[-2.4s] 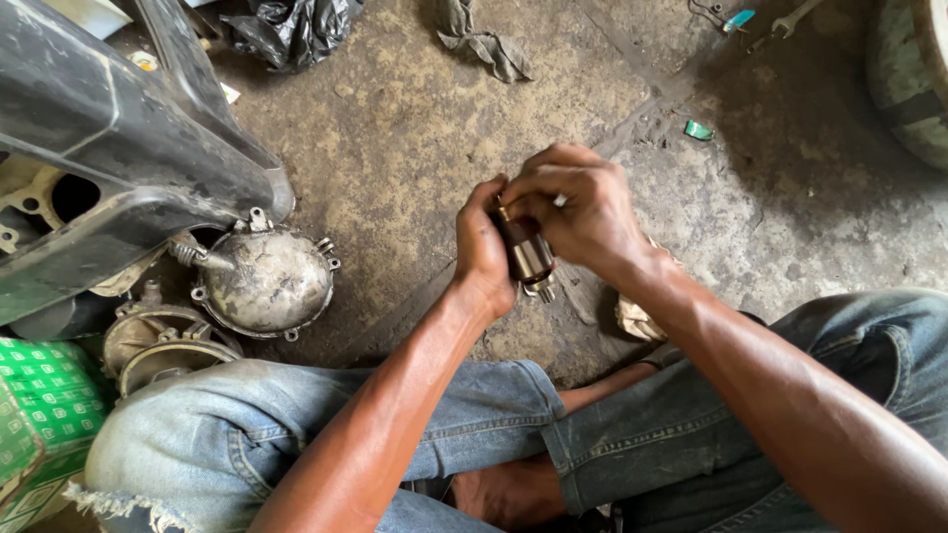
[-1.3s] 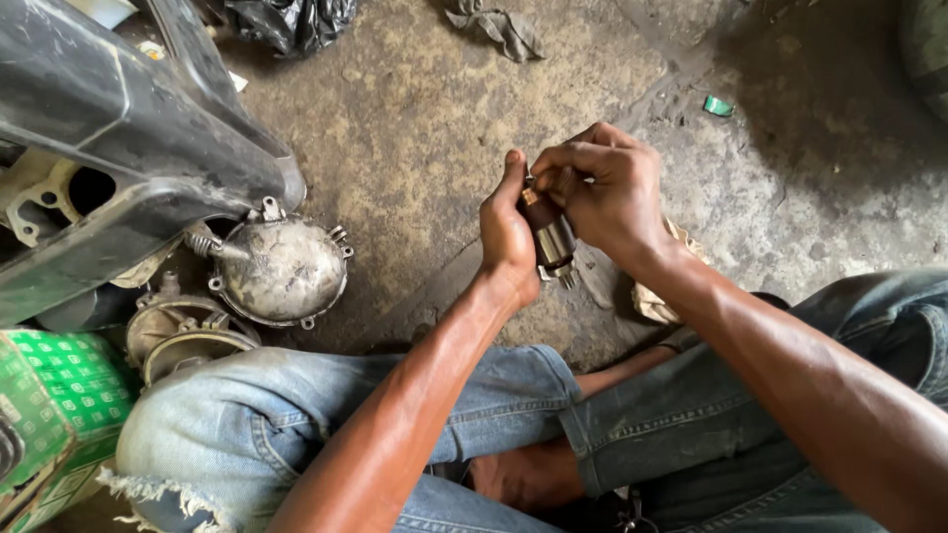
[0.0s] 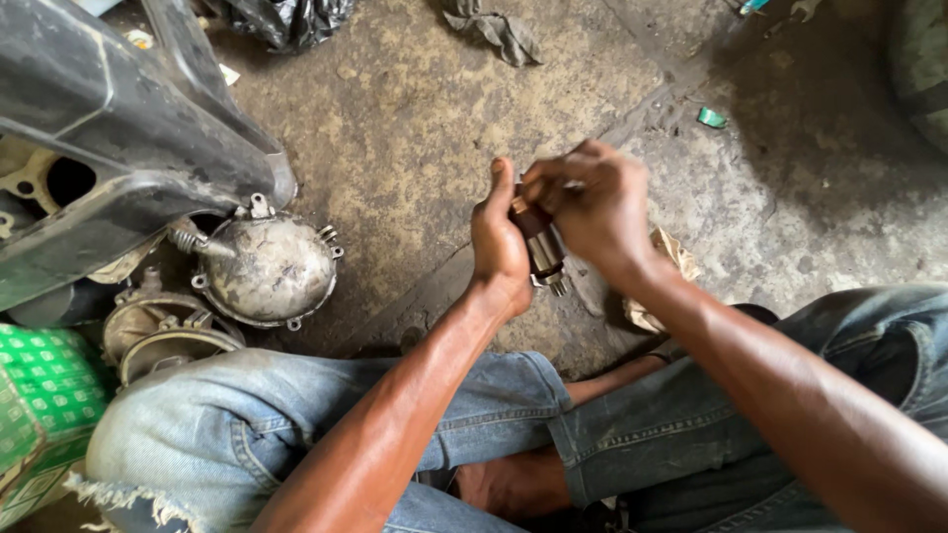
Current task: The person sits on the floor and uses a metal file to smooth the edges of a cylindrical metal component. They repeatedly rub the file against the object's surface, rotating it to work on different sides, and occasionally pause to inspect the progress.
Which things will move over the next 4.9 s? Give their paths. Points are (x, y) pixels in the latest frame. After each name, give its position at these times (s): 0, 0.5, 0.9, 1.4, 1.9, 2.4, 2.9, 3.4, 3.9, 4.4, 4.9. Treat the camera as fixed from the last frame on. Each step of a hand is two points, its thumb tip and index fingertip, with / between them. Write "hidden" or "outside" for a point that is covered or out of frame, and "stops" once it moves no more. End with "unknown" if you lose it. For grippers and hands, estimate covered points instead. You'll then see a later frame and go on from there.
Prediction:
cylindrical metal motor armature: (539, 241) (540, 237) (546, 249) (547, 257) (546, 247) (548, 262) (550, 261) (529, 237) (540, 253) (536, 254) (543, 257)
left hand: (496, 177)/(538, 204) (500, 172)/(540, 200) (508, 156)/(530, 197) (515, 173)/(530, 194) (512, 180)/(531, 199) (512, 178)/(519, 206) (518, 181)/(535, 204) (497, 173)/(543, 200) (501, 189)/(527, 201) (502, 177)/(526, 192) (505, 187)/(523, 204)
right hand: (548, 172)/(535, 168) (544, 168)/(537, 165) (549, 183)/(535, 191) (551, 190)/(532, 199) (559, 175)/(539, 187) (543, 196)/(533, 195) (548, 199)/(536, 207) (563, 172)/(550, 173) (538, 195)/(528, 202) (548, 206)/(524, 210) (541, 198)/(521, 204)

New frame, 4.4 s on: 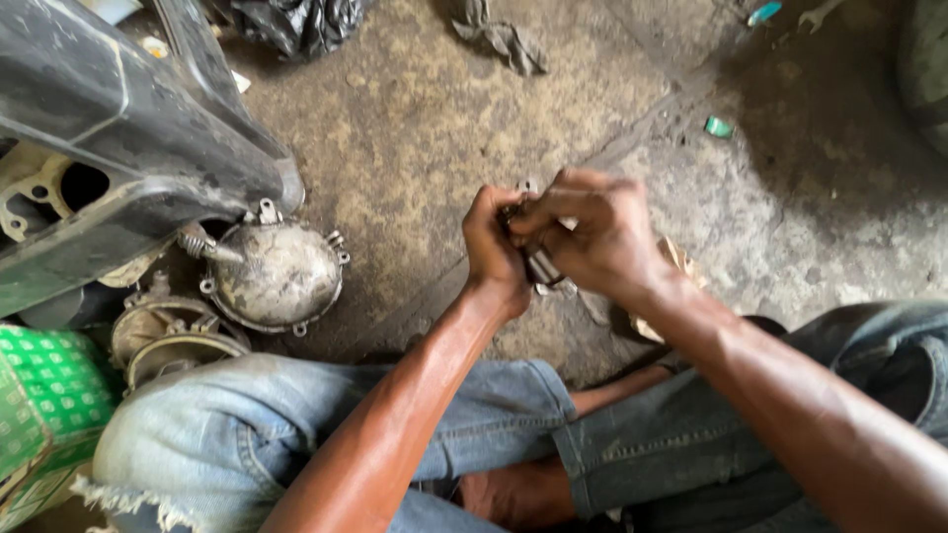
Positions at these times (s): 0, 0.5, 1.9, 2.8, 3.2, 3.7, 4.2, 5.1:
left hand: (506, 184)/(530, 199) (510, 194)/(527, 211) (506, 193)/(524, 211) (514, 192)/(534, 211) (511, 201)/(521, 221) (513, 201)/(528, 216) (515, 205)/(535, 218) (509, 191)/(545, 203)
right hand: (551, 213)/(527, 217) (545, 206)/(525, 211) (548, 192)/(530, 198) (541, 233)/(523, 233) (547, 201)/(534, 206) (559, 206)/(538, 208) (556, 203)/(536, 209) (533, 241)/(517, 235)

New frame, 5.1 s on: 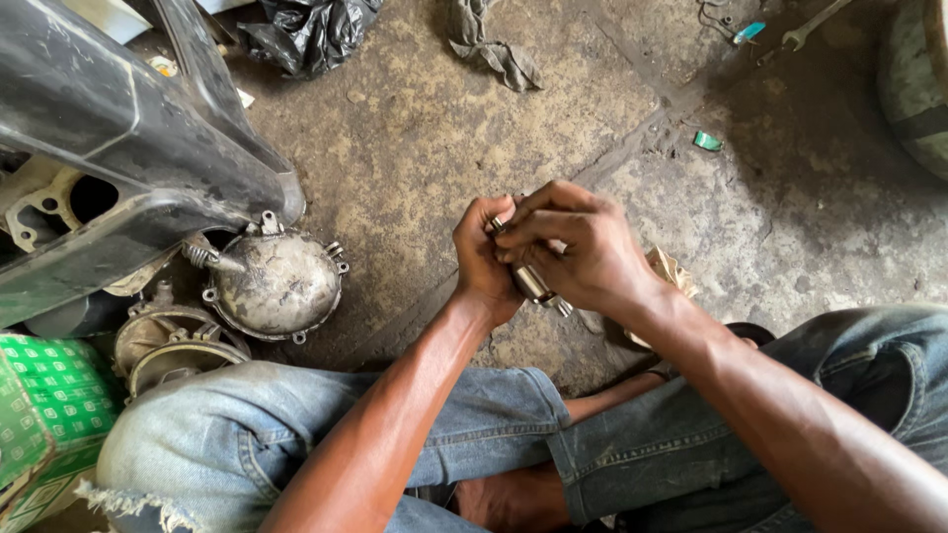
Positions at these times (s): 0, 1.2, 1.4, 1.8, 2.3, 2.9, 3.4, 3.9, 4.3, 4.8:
cylindrical metal motor armature: (529, 275) (537, 274) (537, 274) (539, 272) (511, 259) (478, 199) (466, 207) (475, 211) stops
small piece of sandpaper: hidden hidden hidden (528, 215) (535, 205) (523, 212) (503, 225) (509, 225) (513, 226) (518, 227)
left hand: (500, 199)/(536, 210) (510, 182)/(555, 204) (515, 178)/(551, 204) (516, 169)/(564, 230) (477, 145)/(579, 205) (471, 150)/(492, 162) (451, 174)/(465, 163) (466, 160)/(472, 174) stops
right hand: (523, 248)/(508, 241) (550, 222)/(532, 230) (550, 215)/(539, 213) (552, 204)/(546, 203) (543, 205)/(545, 198) (524, 208)/(514, 211) (517, 215)/(513, 218) (524, 230)/(506, 239) (529, 216)/(507, 227) (547, 212)/(531, 211)

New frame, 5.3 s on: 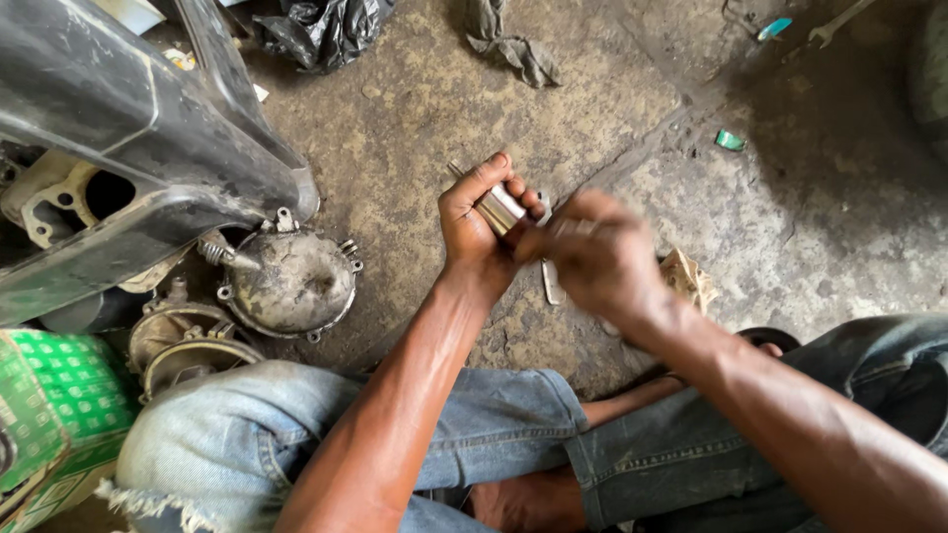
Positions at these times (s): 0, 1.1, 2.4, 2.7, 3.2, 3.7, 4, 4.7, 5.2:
cylindrical metal motor armature: (502, 212) (502, 214) (506, 223) (502, 215) (493, 209) (508, 218) (516, 219) (529, 225) (521, 219)
small piece of sandpaper: hidden hidden (539, 227) (540, 225) (561, 200) (542, 235) (547, 236) hidden hidden
left hand: (498, 155)/(505, 164) (497, 160)/(503, 171) (489, 160)/(497, 179) (484, 158)/(493, 172) (450, 133)/(469, 165) (497, 162)/(501, 167) (506, 163)/(504, 171) (521, 171)/(516, 183) (515, 166)/(509, 184)
right hand: (556, 230)/(526, 240) (571, 219)/(534, 227) (571, 220)/(552, 217) (556, 223)/(555, 208) (558, 204)/(560, 215) (554, 215)/(550, 255) (561, 211)/(563, 246) (569, 203)/(558, 239) (567, 203)/(566, 240)

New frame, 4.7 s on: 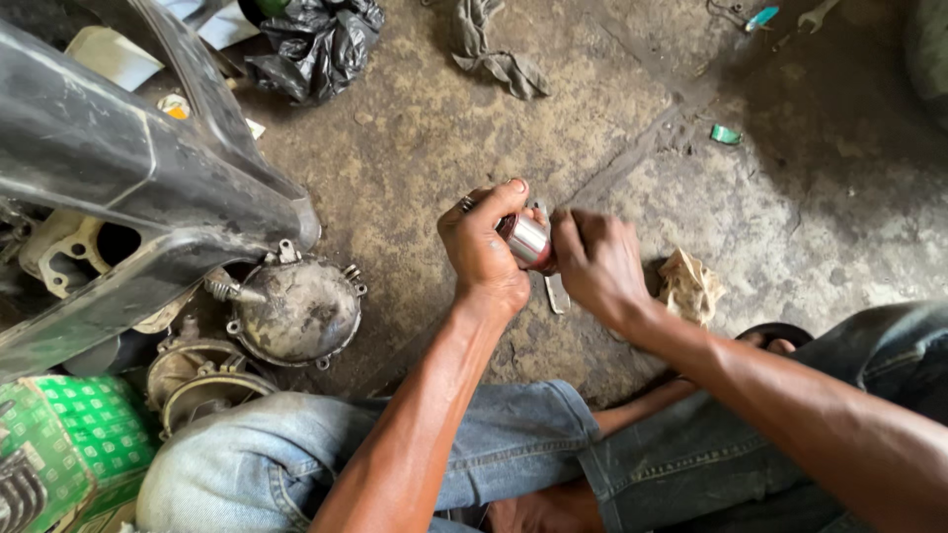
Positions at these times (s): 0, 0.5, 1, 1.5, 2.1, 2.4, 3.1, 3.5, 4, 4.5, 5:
cylindrical metal motor armature: (526, 240) (518, 234) (510, 238) (480, 228) (498, 222) (505, 227) (511, 229) (517, 231) (506, 220) (496, 210) (507, 218)
small piece of sandpaper: hidden hidden hidden (554, 210) hidden hidden hidden hidden hidden (563, 187) (545, 232)
left hand: (515, 187)/(510, 198) (509, 182)/(503, 200) (486, 188)/(486, 195) (429, 152)/(458, 184) (497, 165)/(493, 182) (500, 172)/(497, 189) (504, 171)/(503, 190) (510, 173)/(506, 196) (482, 163)/(493, 174) (513, 182)/(481, 171) (524, 183)/(508, 188)
right hand: (566, 214)/(557, 250) (564, 214)/(565, 250) (564, 214)/(566, 248) (551, 203)/(548, 238) (550, 237)/(545, 272) (551, 227)/(555, 252) (561, 236)/(556, 268) (557, 223)/(557, 250) (579, 180)/(580, 217) (561, 188)/(556, 199) (560, 241)/(562, 243)

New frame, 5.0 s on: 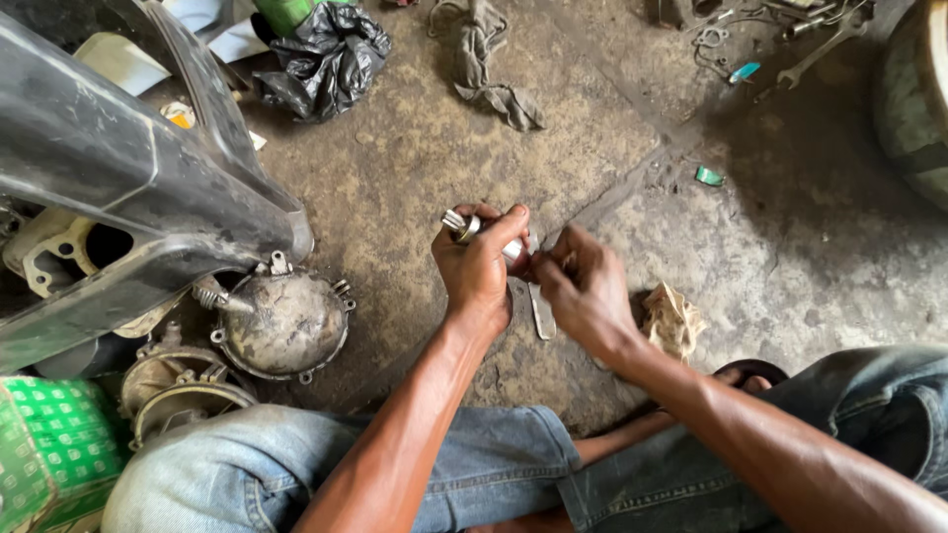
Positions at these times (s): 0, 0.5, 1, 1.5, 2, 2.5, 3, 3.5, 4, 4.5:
cylindrical metal motor armature: (501, 244) (508, 248) (513, 251) (510, 248) (512, 247) (492, 243) (508, 284) (505, 308) (506, 289) (521, 272)
small piece of sandpaper: (536, 259) (540, 260) (544, 261) (545, 251) (545, 242) (546, 233) (568, 232) (544, 270) (548, 255) (543, 258)
left hand: (518, 212)/(503, 216) (529, 218)/(506, 219) (528, 219)/(510, 221) (525, 213)/(503, 217) (527, 210)/(504, 216) (488, 208)/(485, 207) (512, 252)/(493, 257) (481, 317)/(456, 263) (483, 305)/(484, 273) (498, 310)/(493, 234)
right hand: (551, 269)/(553, 271) (553, 253)/(544, 249) (562, 253)/(555, 251) (550, 242)/(558, 247) (555, 237)/(564, 242) (548, 237)/(557, 233) (564, 240)/(572, 236) (540, 274)/(551, 268) (550, 260)/(558, 260) (546, 261)/(554, 256)

